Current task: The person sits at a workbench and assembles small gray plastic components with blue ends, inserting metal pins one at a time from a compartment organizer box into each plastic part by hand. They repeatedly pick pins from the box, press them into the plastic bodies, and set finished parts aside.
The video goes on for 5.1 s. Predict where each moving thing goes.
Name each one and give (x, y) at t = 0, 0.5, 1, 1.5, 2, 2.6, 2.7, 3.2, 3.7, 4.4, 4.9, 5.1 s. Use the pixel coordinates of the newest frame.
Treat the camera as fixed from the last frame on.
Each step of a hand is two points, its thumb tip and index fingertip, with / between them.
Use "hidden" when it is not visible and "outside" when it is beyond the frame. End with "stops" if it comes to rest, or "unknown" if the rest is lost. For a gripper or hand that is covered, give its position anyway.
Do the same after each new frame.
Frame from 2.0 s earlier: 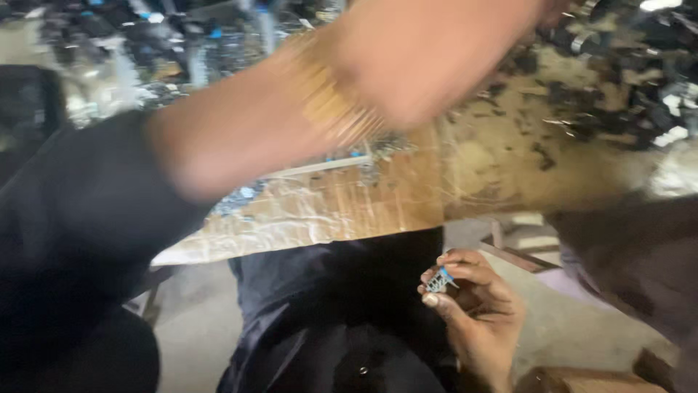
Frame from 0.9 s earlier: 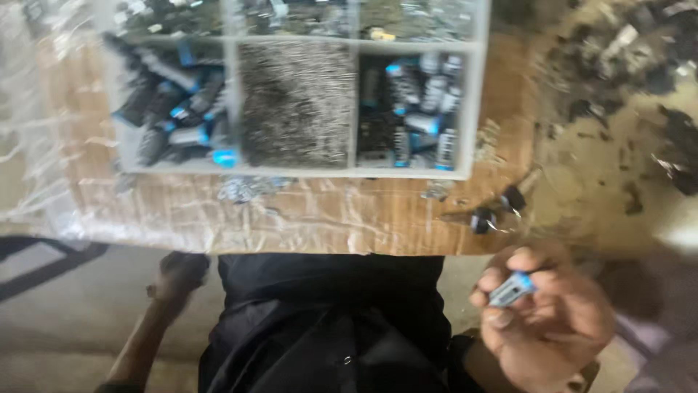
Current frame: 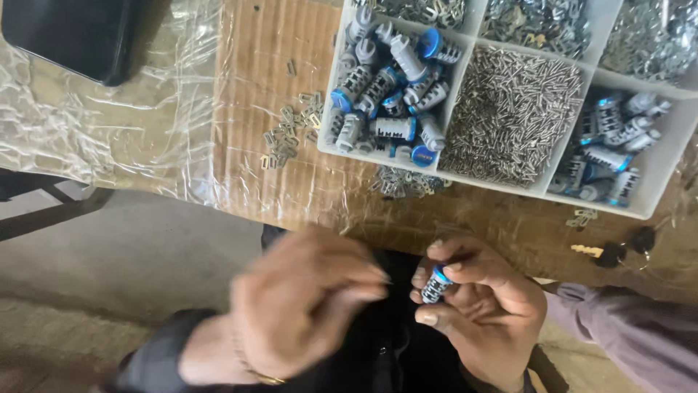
gray lock cylinder with blue end: (436, 284) (453, 291) (420, 280) (412, 311) (488, 312) (454, 310) (453, 305) (521, 320) (492, 313) (404, 273) (420, 277) (438, 286)
left hand: (381, 278)/(369, 270) (431, 315)/(453, 293) (315, 218)/(290, 156) (334, 251)/(346, 235) (445, 296)/(462, 285) (466, 307)/(491, 299) (462, 311)/(498, 308) (526, 283)/(567, 246) (424, 256)/(453, 249) (362, 308)/(372, 287) (343, 207)/(317, 140) (326, 212)/(305, 165)
right hand: (425, 312)/(451, 276) (451, 317)/(465, 279) (417, 304)/(429, 263) (412, 334)/(428, 294) (477, 333)/(509, 298) (447, 332)/(465, 293) (443, 331)/(461, 293) (507, 338)/(535, 313) (481, 333)/(510, 298) (401, 304)/(410, 262) (424, 301)/(432, 256) (437, 310)/(448, 265)

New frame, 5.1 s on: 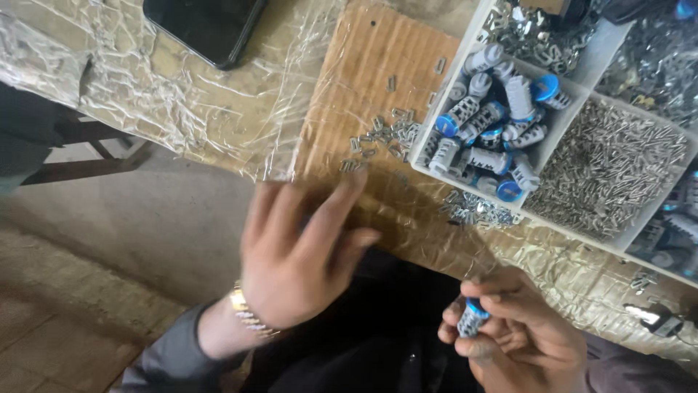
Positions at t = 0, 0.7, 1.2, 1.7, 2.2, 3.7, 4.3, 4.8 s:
gray lock cylinder with blue end: (471, 318) (491, 328) (485, 325) (444, 356) (468, 339) (558, 383) (537, 357) (481, 336)
left hand: (380, 223)/(374, 176) (387, 245)/(391, 217) (360, 246)/(386, 235) (422, 340)/(441, 341) (368, 265)/(396, 257) (541, 303)/(581, 290) (475, 319)/(511, 313) (475, 358)/(503, 356)
right hand: (464, 340)/(487, 299) (475, 352)/(509, 317) (472, 344)/(508, 307) (442, 365)/(458, 342) (460, 358)/(489, 320) outside/(570, 373) (524, 375)/(558, 353) (474, 355)/(498, 321)

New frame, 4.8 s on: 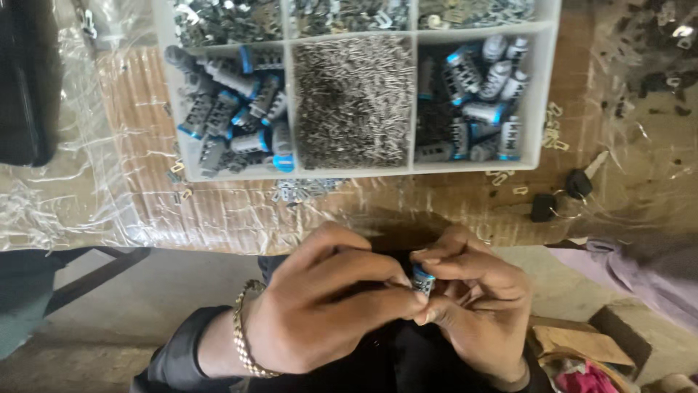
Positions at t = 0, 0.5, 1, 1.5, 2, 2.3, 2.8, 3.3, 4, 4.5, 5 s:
gray lock cylinder with blue end: (422, 283) (465, 305) (434, 277) (381, 330) hidden hidden hidden hidden hidden hidden hidden
pair of black-headed keys on a ring: (562, 198) (562, 198) (353, 307) (328, 371) hidden hidden hidden hidden hidden hidden hidden
gray lock cylinder with blue end: (464, 70) (464, 70) (464, 70) (464, 70) (474, 71) (461, 39) (451, 97) (450, 106) (448, 71) (452, 88) (429, 100)
left hand: (397, 309)/(403, 300) (447, 326)/(466, 274) (405, 319)/(389, 290) (416, 349)/(388, 341) (346, 136)/(347, 111) (362, 107)/(353, 98) (398, 119)/(386, 93) (424, 113)/(400, 88) (399, 82)/(370, 59) (388, 116)/(401, 68) (406, 116)/(393, 99)
right hand: (423, 303)/(432, 262) (474, 327)/(481, 296) (446, 288)/(447, 254) (389, 334)/(397, 303) (503, 108)/(499, 60) (448, 70)/outside (474, 83)/(470, 65) (459, 114)/(472, 76) (441, 100)/(464, 39) (452, 108)/(479, 52) (440, 111)/(451, 62)

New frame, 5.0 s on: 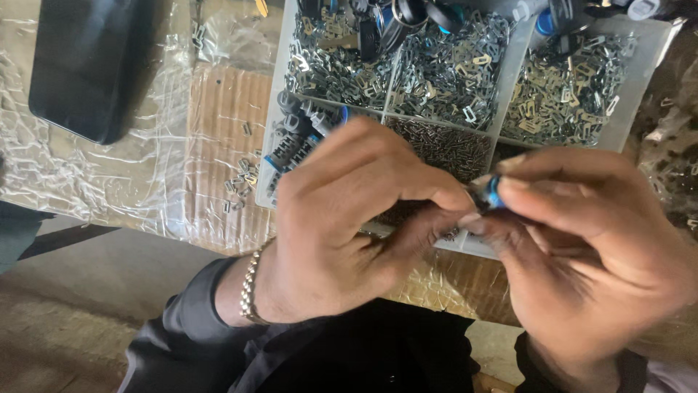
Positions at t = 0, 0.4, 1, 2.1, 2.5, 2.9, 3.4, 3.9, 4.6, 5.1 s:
gray lock cylinder with blue end: (487, 193) (499, 194) (488, 216) (511, 177) (503, 191) (496, 192) (505, 189) (472, 219) (485, 165) (611, 337)
left hand: (466, 203)/(463, 191) (452, 201)/(469, 179) (459, 229)/(480, 205) (453, 178)/(442, 160) (463, 214)/(465, 190) (464, 210)/(456, 181) (435, 203)/(456, 189) (483, 215)/(501, 218) (415, 170)/(412, 162) (441, 289)/(480, 259)
right hand: (489, 199)/(514, 167) (495, 209)/(533, 170) (473, 217)/(508, 196) (491, 200)/(544, 156) (498, 209)/(537, 173) (492, 213)/(532, 174) (497, 204)/(542, 168) (464, 225)/(492, 213) (468, 184)/(507, 144) (558, 341)/(635, 317)

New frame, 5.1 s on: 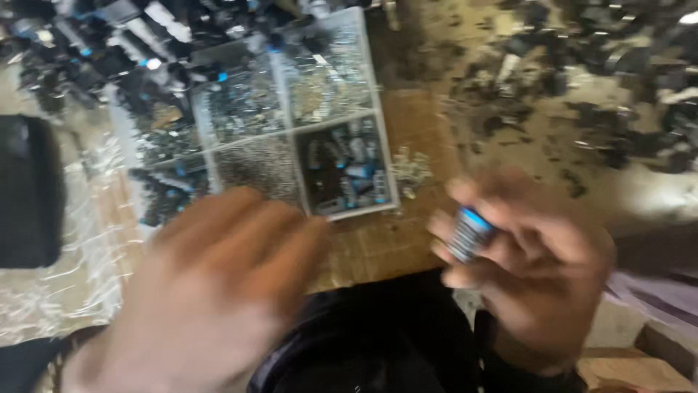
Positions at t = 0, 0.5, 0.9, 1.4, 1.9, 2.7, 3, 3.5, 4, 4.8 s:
gray lock cylinder with blue end: (468, 234) (468, 308) (510, 276) (525, 244) (425, 326) (344, 344) (343, 335) (376, 312) (351, 367) (365, 313)
pair of black-headed keys on a ring: hidden hidden (391, 331) (445, 217) stops
left hand: (315, 257)/(329, 219) (473, 109)/(484, 99) (375, 318)/(385, 301) (382, 271)/(399, 219) (263, 341)/(257, 342) (249, 295)/(201, 248) (241, 319)/(225, 284) (294, 348)/(292, 328) (338, 365)/(324, 329) (299, 339)/(284, 329)
right hand: (452, 260)/(485, 209) (461, 332)/(485, 304) (500, 298)/(533, 263) (506, 269)/(545, 243) (425, 350)/(437, 315) (352, 360)/(336, 324) (348, 355)/(334, 315) (382, 331)/(383, 292) (368, 360)/(366, 338) (370, 333)/(371, 292)

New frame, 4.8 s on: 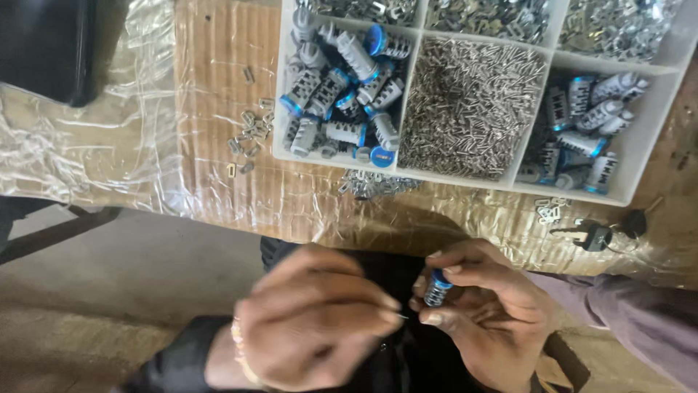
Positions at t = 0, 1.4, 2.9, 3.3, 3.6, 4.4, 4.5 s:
gray lock cylinder with blue end: (437, 288) (383, 275) (406, 308) (452, 301) (469, 291) (440, 297) (440, 297)
left hand: (392, 305)/(397, 296) (337, 301)/(335, 284) (274, 249)/(248, 196) (291, 244)/(285, 203) (290, 236)/(262, 199) (443, 311)/(440, 295) (442, 309)/(441, 301)
right hand: (436, 309)/(454, 270) (388, 298)/(392, 259) (405, 331)/(417, 288) (442, 326)/(467, 282) (464, 313)/(484, 275) (432, 317)/(448, 277) (434, 320)/(448, 281)

